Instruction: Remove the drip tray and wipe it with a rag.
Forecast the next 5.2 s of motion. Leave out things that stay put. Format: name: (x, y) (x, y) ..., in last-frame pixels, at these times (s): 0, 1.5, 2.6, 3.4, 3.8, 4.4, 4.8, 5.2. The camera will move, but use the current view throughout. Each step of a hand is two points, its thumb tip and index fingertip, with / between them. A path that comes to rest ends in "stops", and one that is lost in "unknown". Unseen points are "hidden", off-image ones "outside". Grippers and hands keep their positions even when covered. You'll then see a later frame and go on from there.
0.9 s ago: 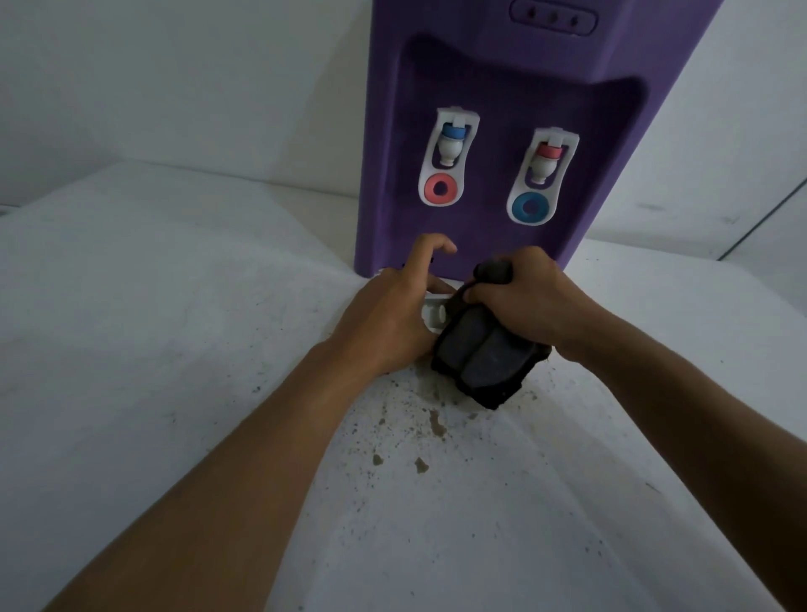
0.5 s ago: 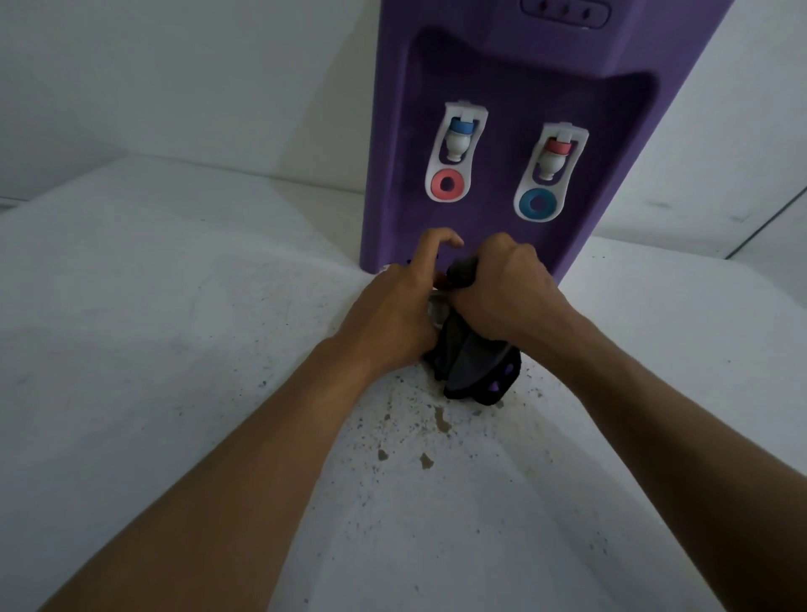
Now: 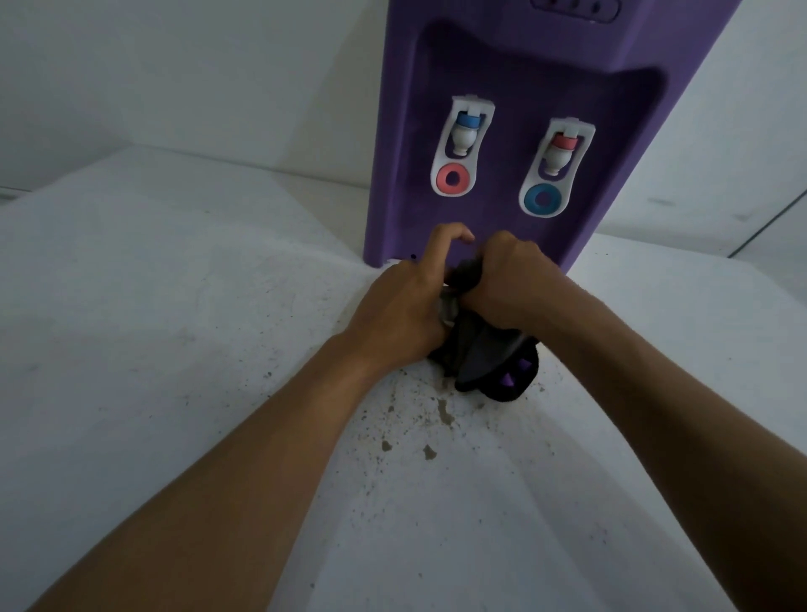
white slotted drip tray: (449, 305) (456, 306) (451, 307) (450, 306) (446, 306) (447, 306) (453, 308) (467, 307)
dark grey rag: (488, 350) (500, 349) (483, 362) (481, 358) (480, 365) (487, 369) (523, 357) (583, 349)
left hand: (455, 305)/(465, 239) (480, 328)/(466, 249) (462, 311)/(466, 243) (458, 306)/(465, 241) (458, 314)/(461, 244) (453, 312)/(460, 245) (471, 332)/(468, 250) (477, 340)/(458, 250)
right hand: (461, 289)/(481, 267) (473, 287)/(488, 269) (469, 286)/(496, 276) (467, 288)/(471, 282) (454, 311)/(463, 312) (459, 299)/(470, 293) (471, 312)/(485, 315) (545, 304)/(533, 298)

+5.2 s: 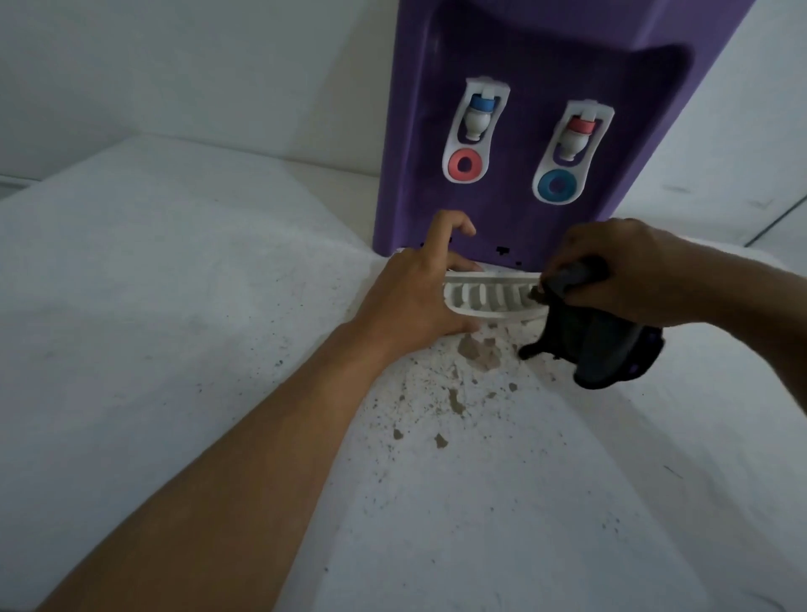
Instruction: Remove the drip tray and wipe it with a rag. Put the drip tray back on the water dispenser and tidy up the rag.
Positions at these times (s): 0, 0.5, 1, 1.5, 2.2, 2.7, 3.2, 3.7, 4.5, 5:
white slotted drip tray: (479, 295) (477, 293) (487, 285) (485, 267) (451, 213) stops
dark grey rag: (598, 338) (556, 391) (561, 373) (540, 341) (539, 305) (509, 310) (499, 269) (415, 268) (258, 174) (285, 190)
left hand: (488, 329)/(471, 237) (490, 318)/(469, 235) (473, 321)/(476, 256) (455, 277)/(452, 247) (553, 213)/(544, 232) (511, 198)/(523, 217) (549, 139)/(518, 146) (389, 159)/(362, 149) (218, 120)/(224, 121) (255, 180)/(261, 157)
right hand: (559, 293)/(546, 286) (505, 328)/(516, 333) (530, 309)/(554, 271) (536, 271)/(547, 275) (561, 242)/(557, 241) (587, 268)/(582, 279) (559, 262)/(550, 265) (482, 247)/(483, 232) (316, 144)/(317, 116) (322, 169)/(317, 159)

